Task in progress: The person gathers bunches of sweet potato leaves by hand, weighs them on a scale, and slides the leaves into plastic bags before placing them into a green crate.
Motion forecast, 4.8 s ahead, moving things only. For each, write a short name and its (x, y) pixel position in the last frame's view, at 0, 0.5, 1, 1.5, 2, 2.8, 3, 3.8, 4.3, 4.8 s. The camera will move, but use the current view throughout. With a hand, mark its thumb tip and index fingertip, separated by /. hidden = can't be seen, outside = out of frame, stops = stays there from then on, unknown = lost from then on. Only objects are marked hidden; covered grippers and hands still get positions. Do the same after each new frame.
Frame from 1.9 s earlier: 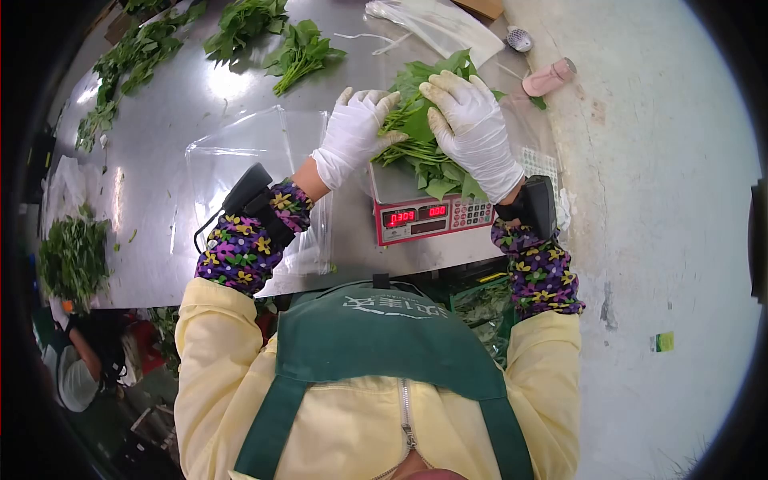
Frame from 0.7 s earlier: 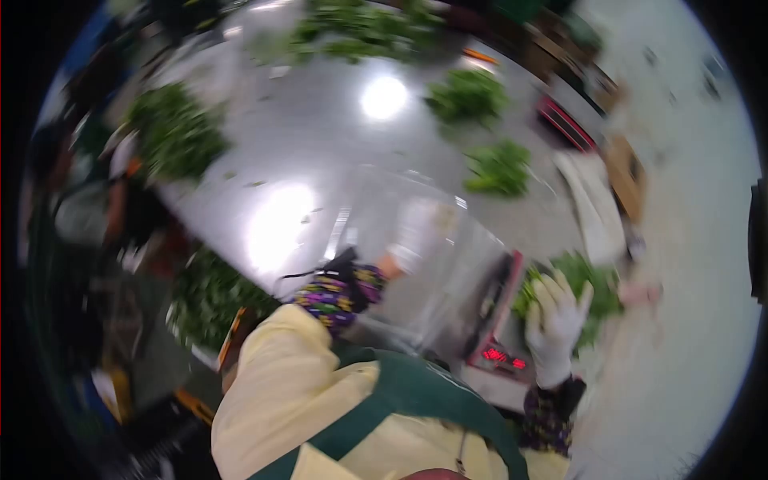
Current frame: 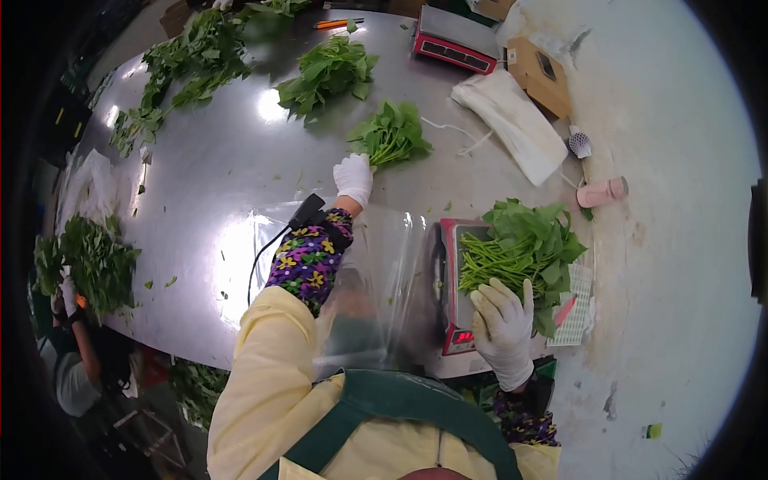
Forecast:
small handful of sweet potato leaves: (391, 132) (391, 131) (399, 121) (473, 201) (408, 214) (386, 215) (389, 211) (399, 214) (350, 204) (377, 221)
single leaf with stem: hidden hidden hidden hidden hidden (458, 281) (470, 317) (426, 200) (452, 248) (408, 247)
left hand: (372, 167)/(364, 165) (362, 146)/(359, 150) (364, 129)/(376, 140) (410, 233)/(422, 248) (404, 298)/(412, 302) (375, 289)/(395, 286) (365, 286)/(387, 280) (364, 295)/(376, 297) (331, 285)/(347, 274) (341, 289)/(352, 279)
right hand: (477, 313)/(476, 296) (469, 317)/(467, 300) (468, 323)/(468, 305) (476, 296)/(485, 274) (407, 293)/(404, 291) (384, 318)/(394, 307) (381, 329)/(391, 320) (369, 285)/(370, 282) (374, 289)/(370, 287) (349, 299)/(352, 296)

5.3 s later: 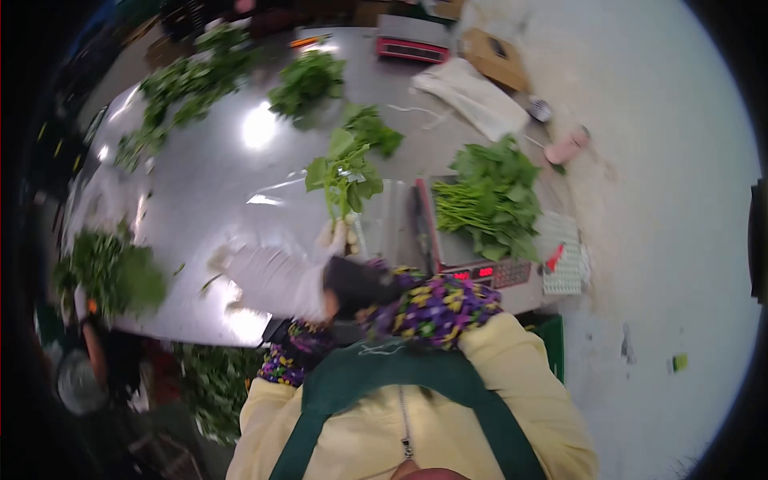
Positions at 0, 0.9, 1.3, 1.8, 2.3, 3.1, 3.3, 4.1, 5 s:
large bunch of sweet potato leaves: (490, 198) (480, 194) (482, 197) (474, 200) (471, 203) (490, 205) (487, 212) (495, 205) (500, 198)
clear plastic wrapping sheet: hidden (502, 182) (502, 182) (502, 182) (485, 197) (495, 197) (493, 195) (497, 198) (500, 190)
left hand: (336, 222)/(346, 219) (464, 203)/(459, 176) (487, 211)/(480, 178) (478, 230)/(486, 211) (476, 269)/(480, 259) (491, 229)/(490, 214) (491, 229)/(489, 214) (510, 224)/(506, 213) (515, 217)/(510, 209)
right hand: (264, 300)/(247, 270) (485, 219)/(488, 182) (488, 224)/(495, 183) (488, 221)/(488, 186) (488, 224)/(489, 189) (497, 172)/(489, 154) (471, 180)/(461, 171) (499, 174)/(496, 173) (494, 164)/(493, 163)

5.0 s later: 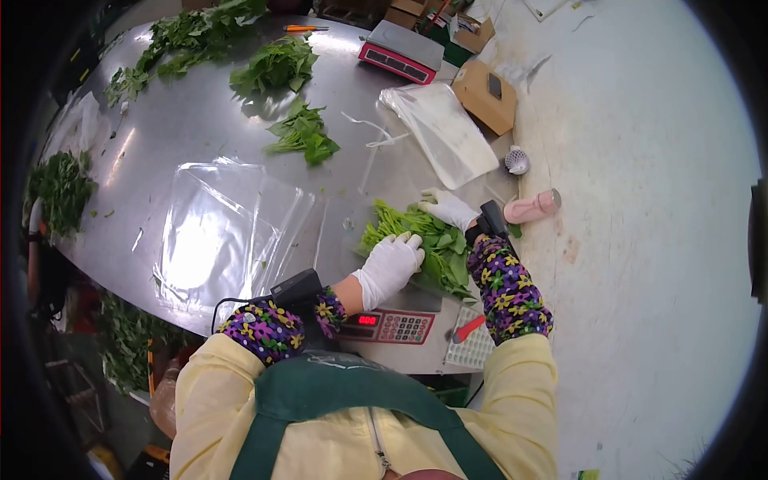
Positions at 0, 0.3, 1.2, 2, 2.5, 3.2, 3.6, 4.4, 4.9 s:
large bunch of sweet potato leaves: (422, 242) (426, 241) (399, 258) (278, 310) (261, 316) (276, 323) (271, 305) (239, 302) (237, 298)
clear plastic wrapping sheet: (426, 234) (429, 241) (412, 263) (276, 327) (257, 332) (267, 338) (263, 321) (232, 316) (231, 314)
left hand: (415, 269)/(412, 259) (419, 263)/(413, 255) (391, 274)/(396, 239) (206, 285)/(202, 281) (235, 275)/(234, 271) (222, 274)/(218, 273) (246, 261)/(242, 259) (212, 266)/(211, 265) (199, 251)/(197, 248)
right hand: (420, 203)/(425, 202) (429, 213)/(433, 218) (412, 297)/(427, 243) (297, 361)/(309, 313) (268, 361)/(288, 321) (278, 370)/(305, 332) (275, 355)/(301, 316) (256, 345)/(265, 303) (252, 341)/(262, 300)

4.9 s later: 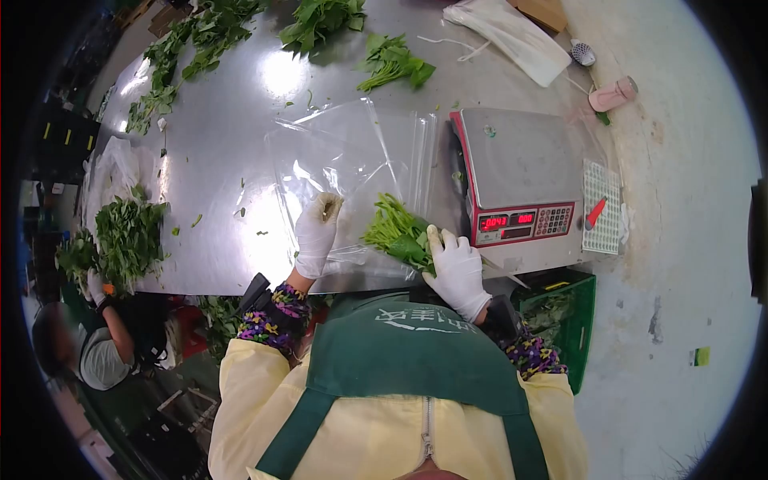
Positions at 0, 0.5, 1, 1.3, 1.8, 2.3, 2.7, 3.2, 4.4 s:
large bunch of sweet potato leaves: (402, 235) (396, 241) (395, 214) (428, 196) (415, 181) (425, 137) (424, 179) (456, 158) (426, 174)
clear plastic bag: (334, 174) (341, 171) (357, 178) (395, 153) (405, 152) (418, 136) (419, 178) (444, 163) (404, 176)
clear plastic wrapping sheet: (414, 250) (408, 252) (433, 251) (447, 250) (448, 223) (443, 198) (494, 194) (532, 155) (532, 155)
left hand: (340, 204)/(337, 202) (368, 201)/(367, 195) (440, 237)/(441, 234) (433, 225)/(430, 223) (470, 262)/(477, 249) (453, 237)/(449, 218) (444, 198)/(512, 212) (404, 173)/(364, 111) (326, 115)/(344, 117)
right hand: (428, 274)/(433, 227) (424, 277)/(423, 229) (415, 265)/(433, 229) (437, 248)/(462, 205) (440, 241)/(451, 207) (437, 163)/(447, 133) (435, 171)/(438, 132) (527, 193)/(528, 164) (551, 162)/(551, 122)

